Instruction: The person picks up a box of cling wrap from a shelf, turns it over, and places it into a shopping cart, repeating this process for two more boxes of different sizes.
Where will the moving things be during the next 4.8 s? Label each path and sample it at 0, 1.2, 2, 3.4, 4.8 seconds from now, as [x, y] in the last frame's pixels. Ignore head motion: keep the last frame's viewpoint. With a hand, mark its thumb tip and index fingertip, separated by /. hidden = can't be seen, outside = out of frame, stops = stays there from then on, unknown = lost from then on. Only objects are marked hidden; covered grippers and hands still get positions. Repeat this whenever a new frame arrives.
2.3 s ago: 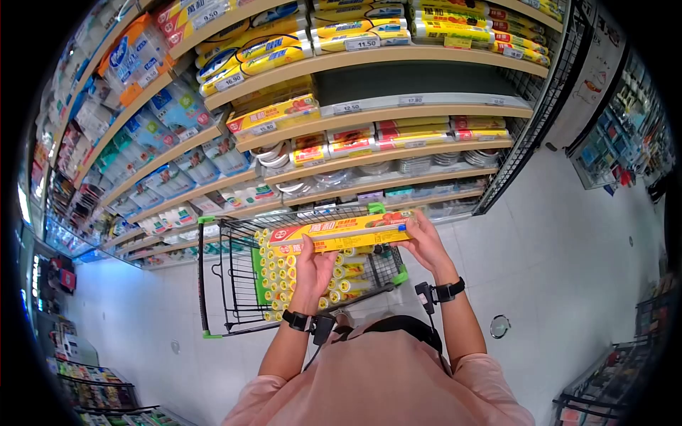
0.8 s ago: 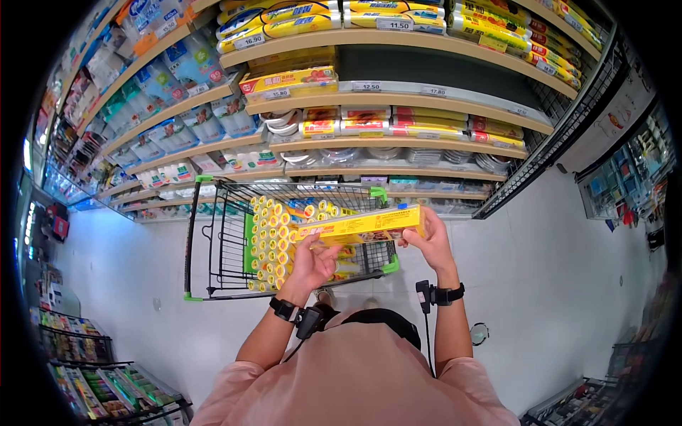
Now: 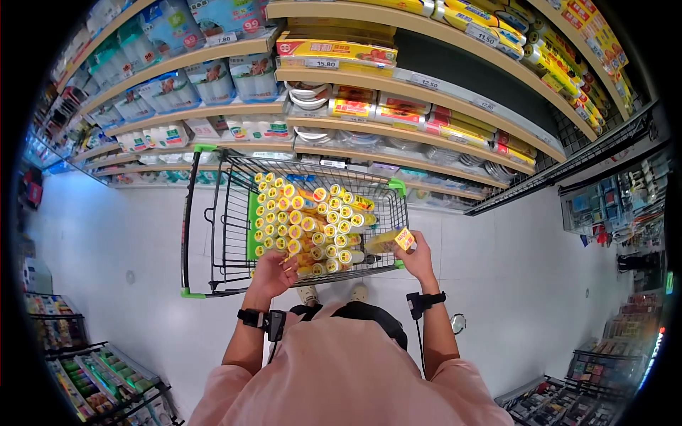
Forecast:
yellow cling wrap box: [390, 242] [345, 239] stops
yellow 60m cling wrap box: [337, 49] [337, 49] [335, 51] [343, 98] [296, 203]
left hand: [284, 253]/[288, 254] [265, 235]/[270, 237] [269, 236]/[264, 230] [245, 214]/[253, 210] [223, 216]/[227, 194]
right hand: [395, 246]/[405, 233] [346, 249]/[346, 231] [388, 61]/[400, 47] [425, 85]/[416, 82] [380, 190]/[372, 182]

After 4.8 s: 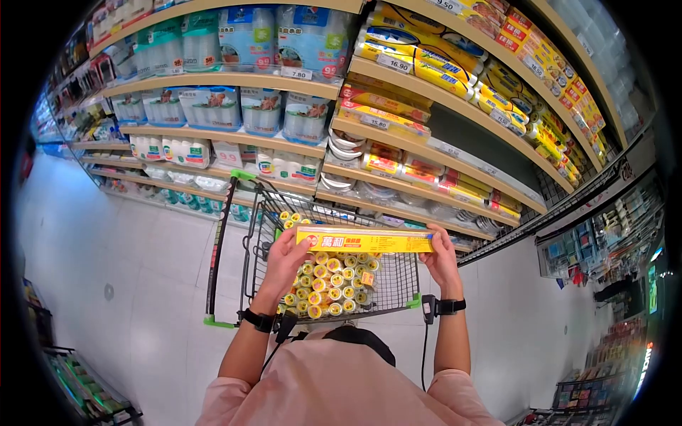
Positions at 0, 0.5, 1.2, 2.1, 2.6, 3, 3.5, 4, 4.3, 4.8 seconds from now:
yellow 60m cling wrap box: [364, 240] [375, 248] [373, 243] [379, 248] [380, 252] [384, 249] [398, 252] [431, 254] [409, 268] [385, 291]
left hand: [307, 242]/[305, 223] [372, 268]/[364, 232] [306, 239]/[309, 239] [311, 250]/[325, 254] [323, 258]/[325, 253] [326, 264]/[318, 248] [336, 258]/[349, 270] [361, 268]/[359, 270] [351, 264]/[353, 266] [347, 272]/[349, 272]
right hand: [438, 233]/[429, 227] [409, 238]/[391, 247] [429, 242]/[425, 225] [429, 251]/[427, 238] [421, 258]/[430, 230] [432, 257]/[432, 241] [433, 253]/[436, 234] [432, 254]/[442, 238] [414, 278]/[417, 264] [381, 299]/[376, 287]

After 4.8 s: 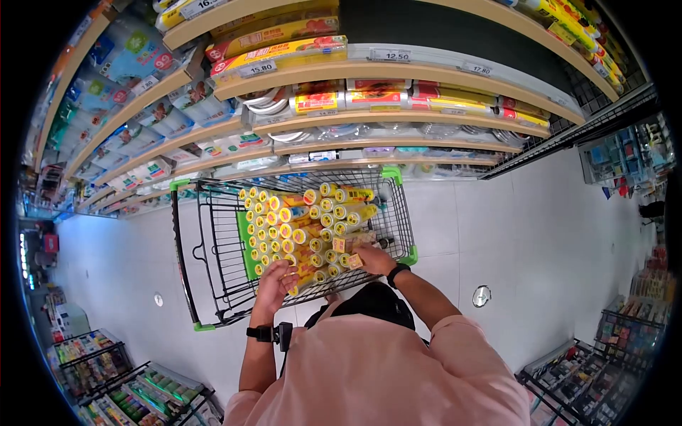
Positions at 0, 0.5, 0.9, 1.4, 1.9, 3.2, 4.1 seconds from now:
yellow 60m cling wrap box: [277, 58] [277, 58] [277, 58] [277, 58] [277, 56] [302, 53] [377, 174]
left hand: [285, 265]/[289, 263] [300, 258]/[304, 257] [315, 254]/[322, 252] [293, 271]/[295, 270] [285, 276]/[288, 275] [294, 252]/[297, 241] [313, 196]/[291, 165]
right hand: [361, 265]/[353, 251] [371, 258]/[368, 253] [390, 181]/[389, 174] [355, 37]/[356, 27] [334, 45]/[344, 38] [396, 54]/[391, 38] [467, 175]/[455, 165]

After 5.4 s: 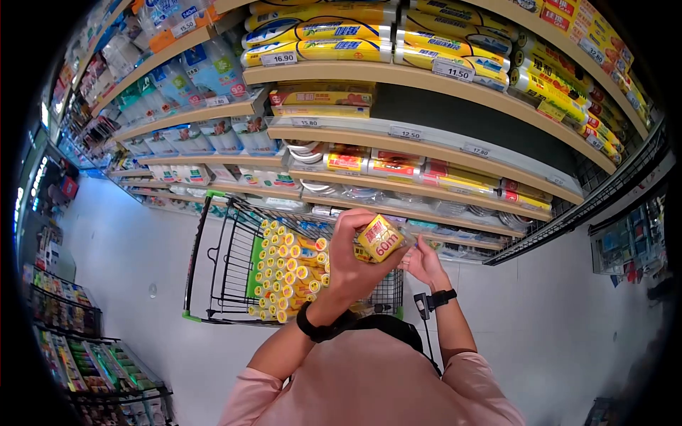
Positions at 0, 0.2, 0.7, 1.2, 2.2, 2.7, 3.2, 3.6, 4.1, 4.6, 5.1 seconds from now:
yellow 60m cling wrap box: [385, 237] [374, 225] [378, 219] [370, 217] [375, 216] [372, 230] [387, 266] [384, 285] [367, 270] [361, 284] [358, 287]
left hand: [397, 247]/[377, 220] [373, 237]/[349, 208] [293, 221]/[304, 214] [290, 224]/[308, 226] [334, 255]/[357, 285] [322, 264]/[330, 268] [267, 291]/[271, 292] [251, 304]/[252, 306] [257, 292]/[258, 293] [271, 283]/[271, 286] [293, 263]/[295, 265]
right hand: [421, 234]/[397, 241] [431, 228]/[411, 228] [447, 222]/[448, 203] [436, 218]/[445, 201] [401, 179]/[418, 151] [395, 213]/[407, 190] [378, 270]/[390, 251] [374, 293]/[381, 275] [375, 274]/[369, 260] [356, 281]/[352, 270] [393, 129]/[394, 126]

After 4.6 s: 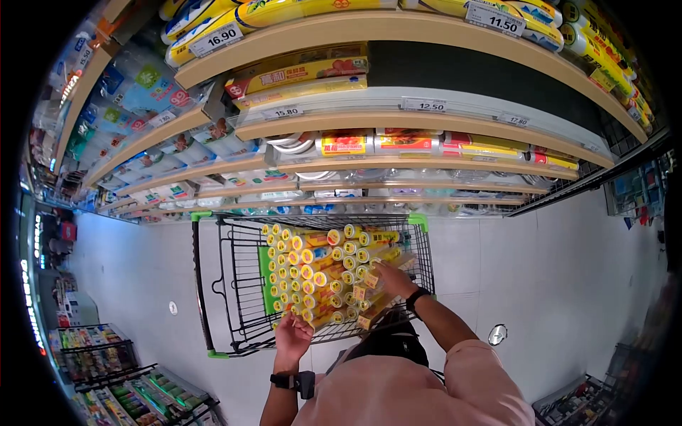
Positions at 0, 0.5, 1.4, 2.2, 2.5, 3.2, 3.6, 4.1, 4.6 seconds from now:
yellow cling wrap box with red end: [296, 75] [296, 75] [299, 83] [293, 288] [305, 335] [372, 308] [415, 279] [427, 260] [422, 279]
left hand: [290, 313]/[291, 318] [310, 289]/[312, 292] [303, 299]/[305, 304] [259, 350]/[267, 329] [252, 355]/[280, 338] [327, 335]/[354, 314] [402, 321]/[402, 287] [395, 286]/[416, 261] [359, 287]/[385, 255]
right hand: [382, 278]/[375, 267] [411, 105]/[410, 100] [336, 87]/[363, 67] [393, 308]/[382, 310] [385, 363]/[393, 323] [458, 319]/[464, 286] [515, 274]/[509, 241] [526, 269]/[520, 234] [505, 338]/[516, 323]

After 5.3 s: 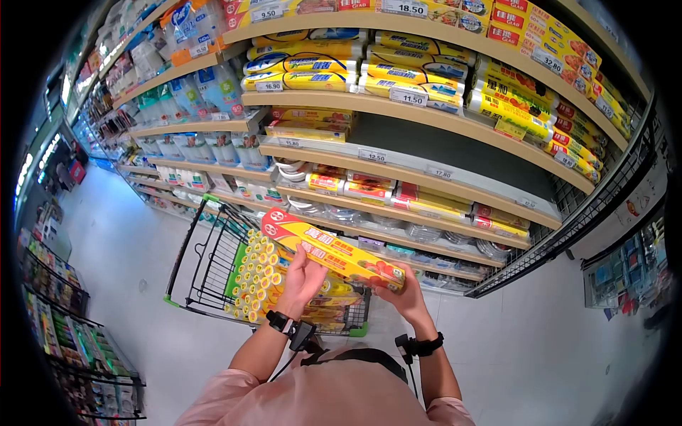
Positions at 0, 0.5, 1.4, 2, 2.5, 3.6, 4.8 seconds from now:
yellow cling wrap box: [317, 312] [317, 312] [317, 312] [316, 313] [312, 304] [302, 305] [302, 305]
yellow cling wrap box with red end: [332, 251] [320, 252] [319, 257] [314, 254] [307, 259] [309, 274] [275, 273]
left hand: [299, 244]/[314, 233] [299, 249]/[301, 243] [304, 306]/[308, 286] [313, 304]/[313, 295] [303, 300]/[306, 288] [275, 278]/[275, 275] [246, 250]/[248, 253]
right hand: [375, 290]/[386, 267] [376, 296]/[384, 279] [352, 287]/[362, 275] [344, 285]/[353, 277] [325, 289]/[331, 279] [331, 302]/[337, 295] [335, 135]/[342, 123]

